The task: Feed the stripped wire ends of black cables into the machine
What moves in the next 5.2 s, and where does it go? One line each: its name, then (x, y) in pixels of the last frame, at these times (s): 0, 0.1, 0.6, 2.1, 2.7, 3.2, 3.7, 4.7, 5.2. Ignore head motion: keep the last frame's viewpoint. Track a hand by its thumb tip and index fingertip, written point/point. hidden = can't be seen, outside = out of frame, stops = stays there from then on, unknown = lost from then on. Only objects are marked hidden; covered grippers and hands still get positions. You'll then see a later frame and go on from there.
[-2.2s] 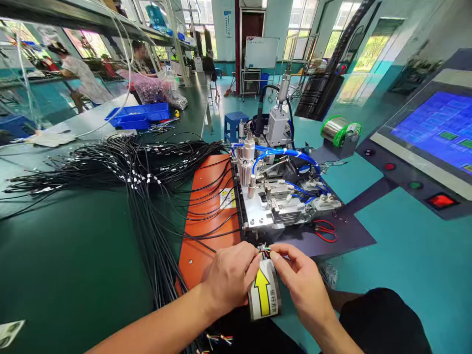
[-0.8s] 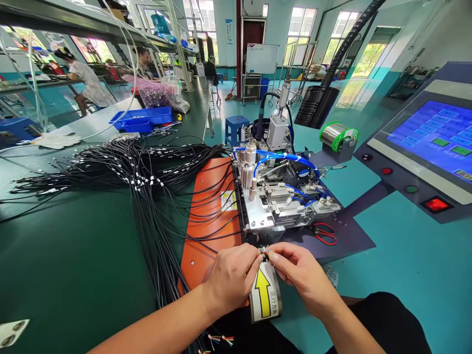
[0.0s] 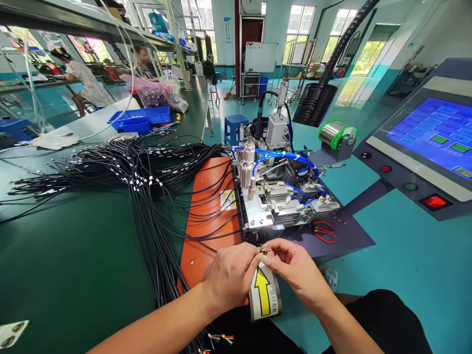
left hand: (259, 258)/(260, 262) (259, 258)/(260, 262) (260, 256)/(259, 261) (261, 260)/(258, 267) (261, 257)/(260, 263) (262, 259)/(260, 266) (262, 258)/(262, 262) (262, 259)/(262, 262) (252, 255)/(262, 250)
right hand: (262, 256)/(262, 252) (262, 257)/(261, 251) (270, 249)/(267, 254) (267, 243)/(269, 254) (277, 246)/(275, 251) (270, 244)/(271, 255) (273, 249)/(270, 260) (270, 245)/(272, 260) (270, 241)/(270, 252)

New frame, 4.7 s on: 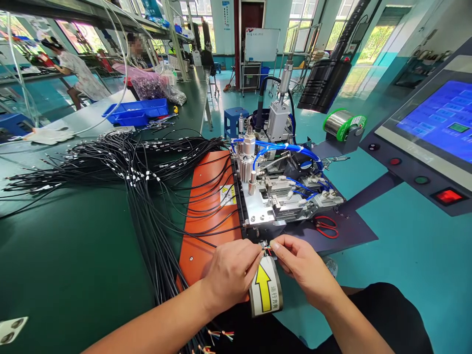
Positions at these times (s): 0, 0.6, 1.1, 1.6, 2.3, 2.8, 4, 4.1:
left hand: (263, 256)/(263, 258) (252, 252)/(263, 247) (244, 251)/(257, 247) (243, 252)/(256, 248) (249, 251)/(256, 249) stops
right hand: (272, 242)/(273, 257) (272, 237)/(272, 248) (271, 237)/(270, 248) (270, 237)/(270, 248) (270, 237)/(270, 249) (267, 245)/(269, 258) (271, 239)/(268, 245) (270, 238)/(268, 245)

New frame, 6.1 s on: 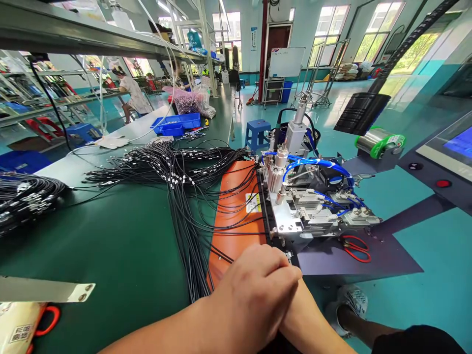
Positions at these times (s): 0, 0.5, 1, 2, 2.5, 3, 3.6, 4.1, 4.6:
black cable with stripped ends: (223, 256) (259, 258) (228, 242) (231, 242) stops
left hand: (292, 289)/(303, 286) (261, 258)/(269, 264) (284, 264)/(288, 267) (284, 262)/(285, 268) (280, 258)/(284, 266) (280, 257)/(283, 264) (283, 259)/(283, 266) stops
right hand: (255, 263)/(254, 261) (266, 265)/(264, 252) (306, 287)/(311, 266) (306, 271)/(301, 254) (306, 269)/(301, 256) (304, 271)/(296, 262) (305, 272)/(297, 260) (294, 265)/(290, 270) (297, 252)/(292, 262)

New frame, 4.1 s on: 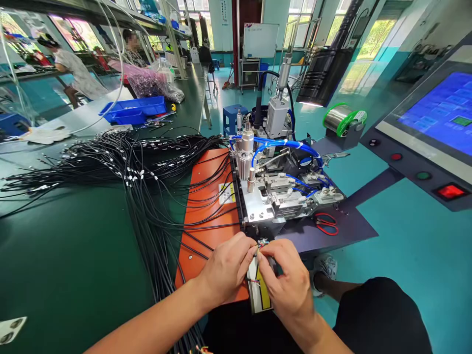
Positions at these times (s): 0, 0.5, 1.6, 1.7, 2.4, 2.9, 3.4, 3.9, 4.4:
left hand: (255, 250)/(258, 256) (256, 250)/(258, 256) (252, 248)/(258, 246) stops
right hand: (267, 254)/(264, 260) (270, 240)/(266, 250) (271, 235)/(269, 245) stops

